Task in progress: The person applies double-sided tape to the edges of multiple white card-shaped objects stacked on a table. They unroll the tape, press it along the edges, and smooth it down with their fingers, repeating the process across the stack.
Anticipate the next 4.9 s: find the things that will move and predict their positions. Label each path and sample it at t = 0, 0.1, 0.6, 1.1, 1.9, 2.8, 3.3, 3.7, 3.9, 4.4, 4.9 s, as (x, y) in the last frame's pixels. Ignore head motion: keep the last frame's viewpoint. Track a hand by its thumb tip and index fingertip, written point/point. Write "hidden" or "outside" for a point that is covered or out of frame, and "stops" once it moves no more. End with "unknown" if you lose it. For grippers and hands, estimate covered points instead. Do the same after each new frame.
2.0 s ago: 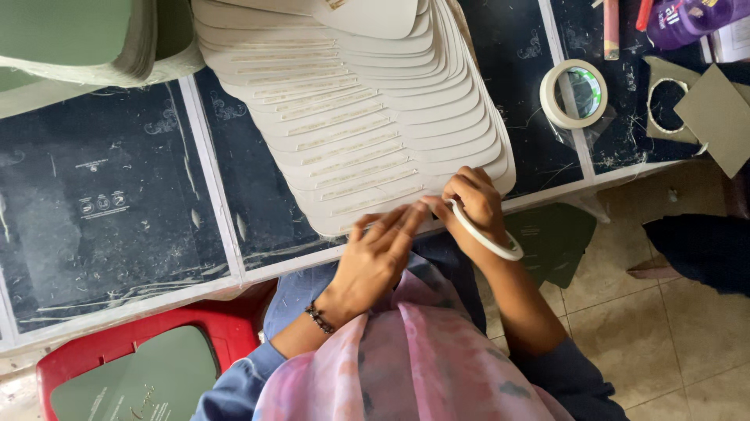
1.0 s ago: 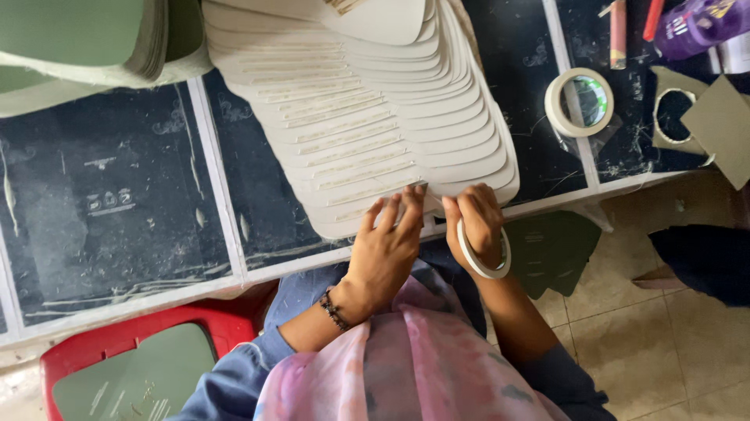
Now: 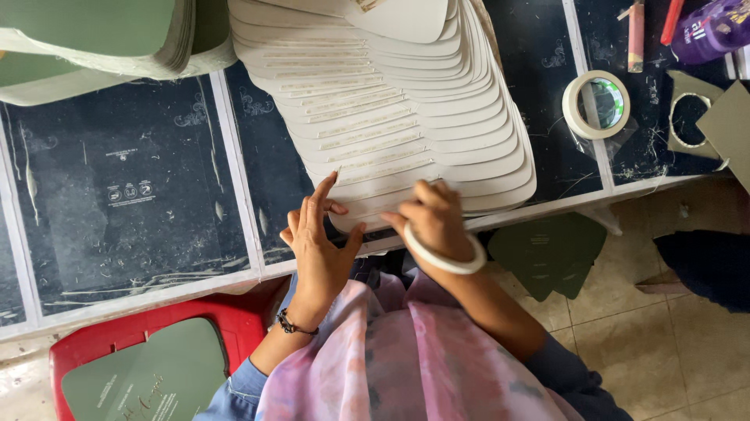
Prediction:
thin white double-sided tape roll: (444, 246) (487, 233) (503, 235) (504, 231) (518, 243) (470, 237) (507, 234) (522, 238) (507, 227) (509, 238) (485, 233)
left hand: (362, 232)/(331, 178) (363, 233)/(332, 181) (417, 240)/(436, 213) (409, 255)/(432, 234) (427, 224)/(442, 191) (364, 232)/(337, 183) (399, 235)/(412, 219) (411, 256)/(439, 230) (411, 250)/(429, 231) (434, 222)/(443, 194) (343, 217)/(356, 209)
right hand: (386, 214)/(413, 224) (423, 204)/(445, 213) (440, 201)/(467, 206) (464, 186)/(462, 195) (500, 192)/(489, 215) (403, 214)/(425, 220) (445, 200)/(477, 204) (469, 198)/(474, 206) (466, 185)/(463, 193) (475, 183)/(481, 190) (415, 216)/(418, 226)

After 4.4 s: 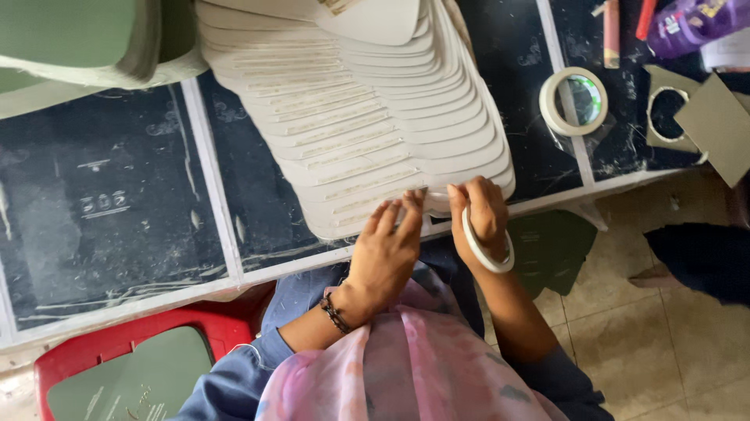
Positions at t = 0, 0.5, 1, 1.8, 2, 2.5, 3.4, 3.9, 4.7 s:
thin white double-sided tape roll: (486, 239) (461, 235) (417, 245) (486, 237) (498, 243) (497, 238) (425, 245) (480, 232) (497, 243)
left hand: (411, 225)/(419, 197) (319, 223)/(331, 214) (341, 236)/(306, 186) (404, 244)/(424, 213) (392, 259)/(412, 230) (416, 239)/(413, 196) (316, 229)/(306, 190) (339, 238)/(313, 190) (386, 259)/(409, 231)
right hand: (452, 185)/(458, 191) (390, 220)/(394, 230) (355, 214)/(375, 227) (425, 206)/(448, 207) (450, 204)/(454, 209) (442, 189)/(442, 183) (360, 216)/(373, 236) (420, 203)/(435, 211) (455, 197)/(453, 207)

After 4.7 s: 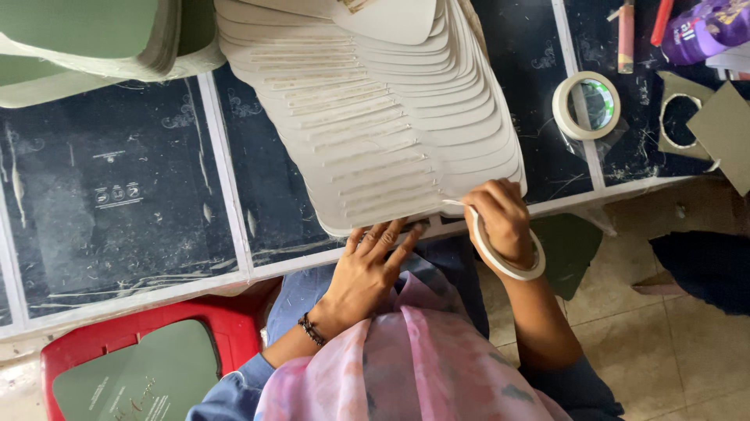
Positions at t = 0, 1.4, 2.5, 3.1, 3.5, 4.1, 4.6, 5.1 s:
thin white double-sided tape roll: (507, 243) (432, 242) (506, 241) (504, 237) (495, 254) (429, 244) (507, 227) (500, 238)
left hand: (396, 256)/(420, 229) (341, 230)/(328, 184) (416, 260)/(442, 234) (421, 241)/(422, 200) (416, 223)/(427, 193) (340, 232)/(319, 188) (352, 236)/(335, 197) (414, 249)/(437, 223)
right hand: (466, 196)/(464, 206) (369, 210)/(385, 234) (440, 211)/(463, 211) (452, 191)/(445, 186) (464, 205)/(462, 224) (366, 213)/(383, 235) (445, 197)/(462, 208) (436, 211)/(460, 208)

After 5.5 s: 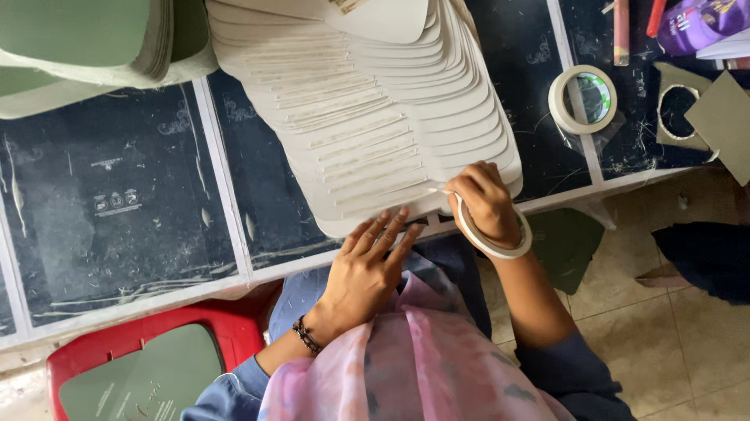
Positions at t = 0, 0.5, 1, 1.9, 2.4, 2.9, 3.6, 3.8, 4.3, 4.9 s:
thin white double-sided tape roll: (492, 226) (495, 240) (455, 241) (500, 223) (506, 239) (507, 233) (458, 243) (432, 245) (496, 227) (501, 237)
left hand: (399, 251)/(418, 228) (416, 223)/(424, 195) (323, 221)/(337, 210) (352, 230)/(356, 221) (403, 257)/(428, 229) (424, 234)/(424, 196) (325, 220)/(326, 186) (331, 231)/(318, 190) (349, 236)/(320, 186) (415, 254)/(433, 230)
right hand: (451, 184)/(449, 191) (458, 189)/(468, 195) (387, 219)/(395, 238) (436, 198)/(457, 203) (461, 201)/(465, 207) (452, 186)/(451, 185) (389, 222)/(398, 239) (367, 215)/(383, 236) (435, 200)/(451, 207) (430, 214)/(459, 210)

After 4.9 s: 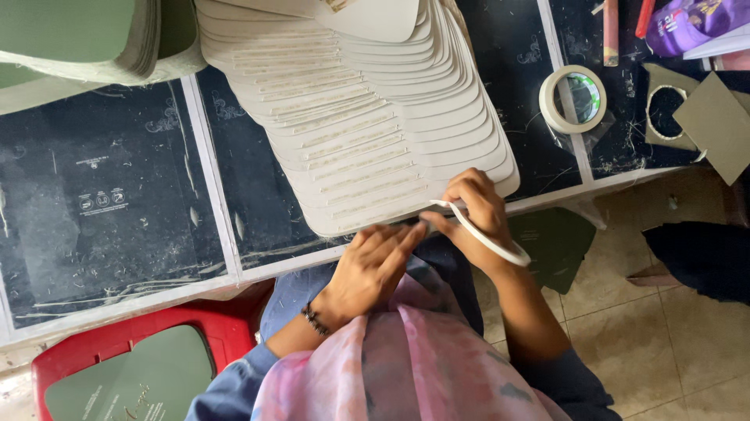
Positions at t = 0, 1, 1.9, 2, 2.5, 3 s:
thin white double-sided tape roll: (490, 235) (481, 250) (421, 246) (451, 236) (481, 233) (479, 231)
left hand: (404, 253)/(422, 229) (404, 222)/(418, 190) (341, 239)/(310, 182) (341, 237)/(311, 184) (389, 240)/(403, 213) (387, 255)/(409, 228)
right hand: (420, 213)/(449, 208) (451, 197)/(451, 215) (362, 216)/(386, 228) (388, 211)/(408, 219) (420, 199)/(446, 205) (442, 185)/(441, 198)

